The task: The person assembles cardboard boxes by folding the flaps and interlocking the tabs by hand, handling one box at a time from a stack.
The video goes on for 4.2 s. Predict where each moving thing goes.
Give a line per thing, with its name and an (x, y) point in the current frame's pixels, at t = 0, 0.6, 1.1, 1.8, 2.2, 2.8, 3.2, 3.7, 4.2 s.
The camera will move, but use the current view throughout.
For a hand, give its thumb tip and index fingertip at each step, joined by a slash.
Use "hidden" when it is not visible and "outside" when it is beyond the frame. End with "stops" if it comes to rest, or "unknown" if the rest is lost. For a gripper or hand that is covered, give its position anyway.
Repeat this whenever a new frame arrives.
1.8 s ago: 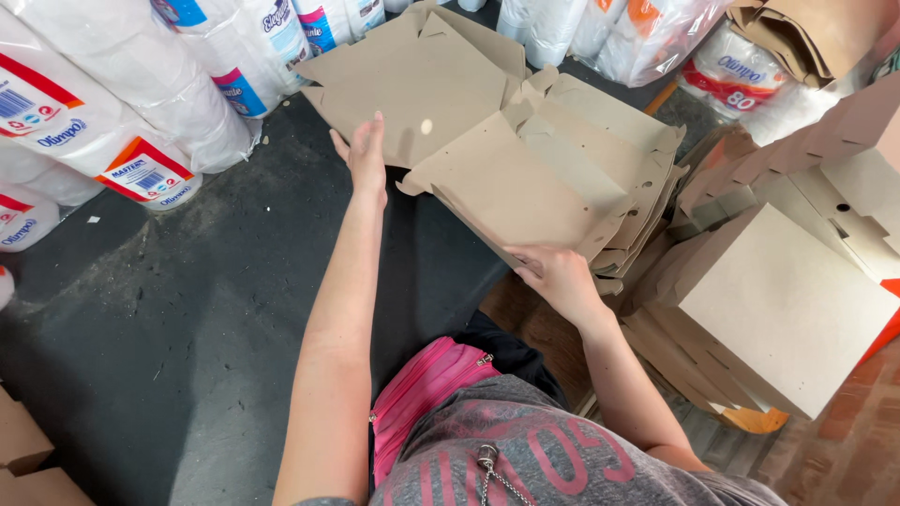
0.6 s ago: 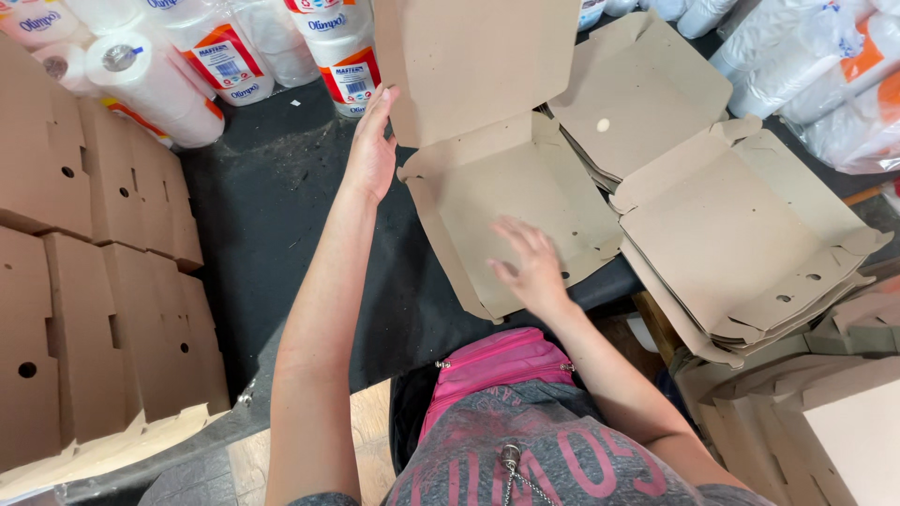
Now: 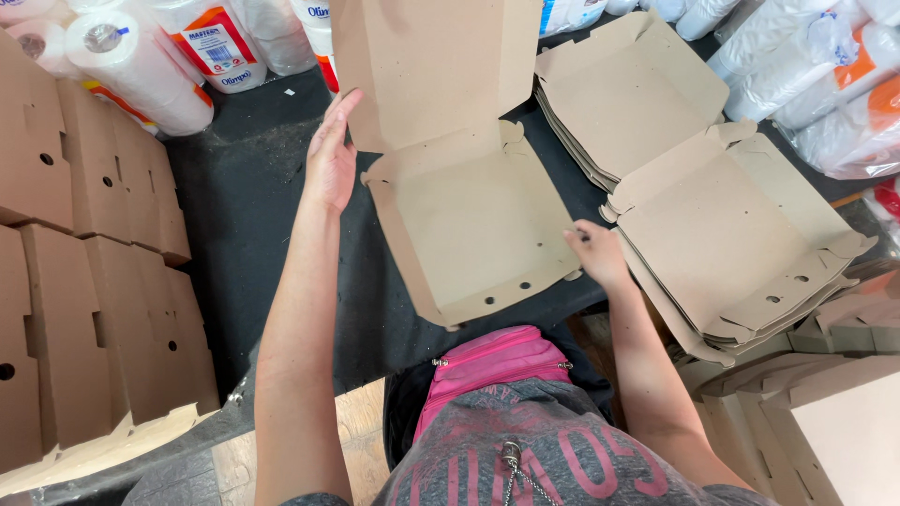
brown cardboard box with hinged lid: (453, 155) (411, 131) (413, 128) (415, 127) (409, 125) stops
left hand: (341, 111)/(357, 92) (449, 282)/(447, 271) (459, 273)/(455, 252) (464, 263)/(460, 246) (464, 264)/(460, 247) (464, 269)/(466, 258) (355, 291)/(357, 278) (377, 267)/(373, 270) (397, 261)/(392, 261)
right hand: (565, 230)/(579, 238) (527, 205)/(523, 201) (547, 224)/(537, 203) (529, 214)/(527, 211) (513, 223)/(509, 222) (509, 223)/(509, 221) (434, 260)/(434, 245) (425, 248)/(423, 246) (434, 247)/(426, 246)

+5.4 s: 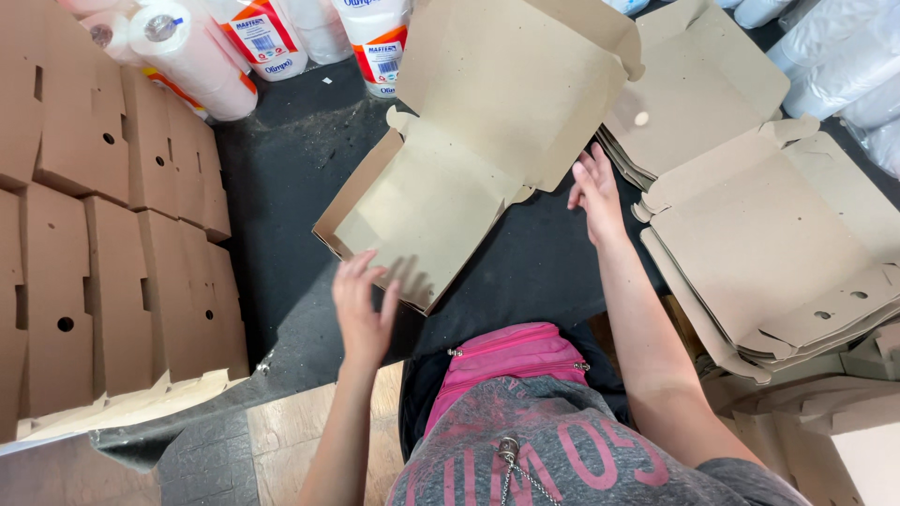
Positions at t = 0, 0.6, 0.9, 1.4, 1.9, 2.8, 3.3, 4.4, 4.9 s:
brown cardboard box with hinged lid: (471, 157) (489, 153) (493, 161) (486, 160) (475, 162) (399, 184) (387, 185) stops
left hand: (399, 284)/(388, 271) (389, 261)/(395, 258) (400, 250)/(396, 242) (405, 252)/(398, 241) (407, 252)/(399, 243) (330, 267)/(316, 268) (428, 268)/(423, 263) (431, 236)/(448, 232) (431, 237)/(447, 234)
right hand: (581, 162)/(593, 146) (591, 185)/(578, 189) (546, 235)/(562, 220) (497, 223)/(497, 233) (483, 222)/(489, 237) (536, 226)/(547, 207) (541, 226)/(557, 174) (564, 201)/(563, 195) (550, 202)/(548, 202)

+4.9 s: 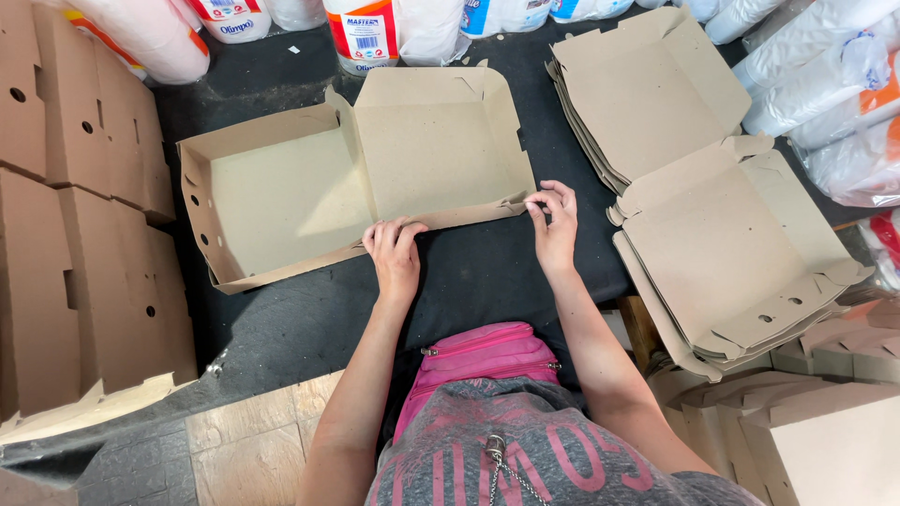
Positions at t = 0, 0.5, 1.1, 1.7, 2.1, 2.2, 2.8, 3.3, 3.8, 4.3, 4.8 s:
brown cardboard box with hinged lid: (361, 169) (361, 169) (359, 173) (410, 190) (434, 181) (443, 174) (459, 144) (406, 102) (358, 134) (376, 156) (372, 153)
left hand: (406, 231)/(423, 229) (403, 233)/(423, 234) (404, 233)/(422, 234) (465, 259)/(467, 240) (412, 125)/(401, 101) (412, 96)/(404, 81) (403, 37)/(400, 17) (254, 100)/(279, 45) (243, 262)/(268, 200) (316, 273)/(293, 262) (380, 228)/(378, 219)
right hand: (530, 202)/(528, 202) (528, 206)/(528, 207) (524, 207)/(525, 208) (539, 207)/(558, 194) (550, 221)/(581, 194) (558, 223)/(593, 192) (608, 218)/(636, 187) (443, 307)/(429, 282) (466, 255)/(471, 228) (495, 203)/(495, 200) (494, 205)/(492, 202)

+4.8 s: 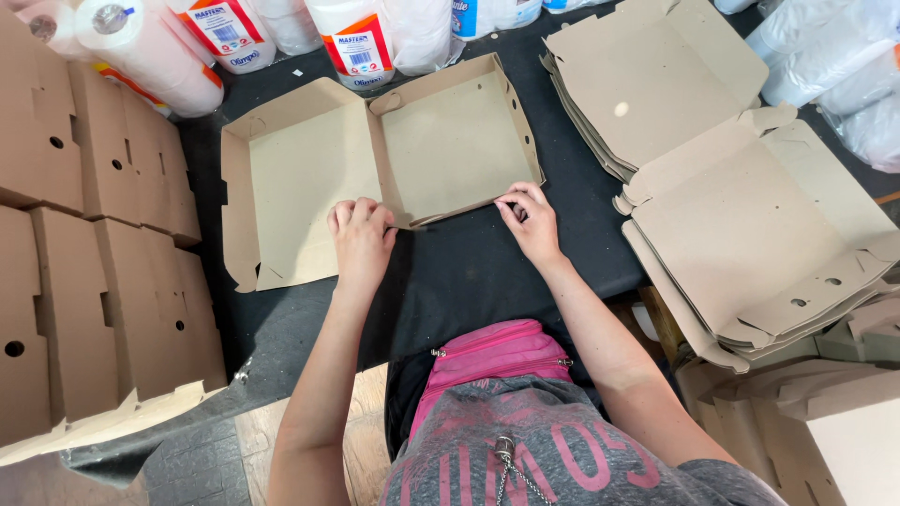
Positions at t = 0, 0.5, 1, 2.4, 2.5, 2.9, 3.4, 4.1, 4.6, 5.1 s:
brown cardboard box with hinged lid: (377, 162) (383, 164) (386, 160) (457, 149) (457, 149) (453, 150) (447, 156) (394, 170) (453, 156) (427, 191)
left hand: (391, 233)/(388, 224) (406, 226)/(403, 226) (413, 217)/(408, 220) (319, 263)/(315, 260) (324, 263)/(316, 264) (347, 256)/(335, 263) (343, 258)/(304, 254) (249, 173)/(209, 157) (372, 198)/(335, 134) (352, 241)/(343, 206)
right hand: (500, 202)/(497, 199) (499, 205)/(497, 202) (503, 206)/(502, 202) (449, 207)/(445, 207) (451, 207)/(447, 205) (445, 218)/(440, 215) (449, 223)/(444, 221) (591, 212)/(585, 200) (567, 194)/(590, 169) (524, 229)/(514, 223)

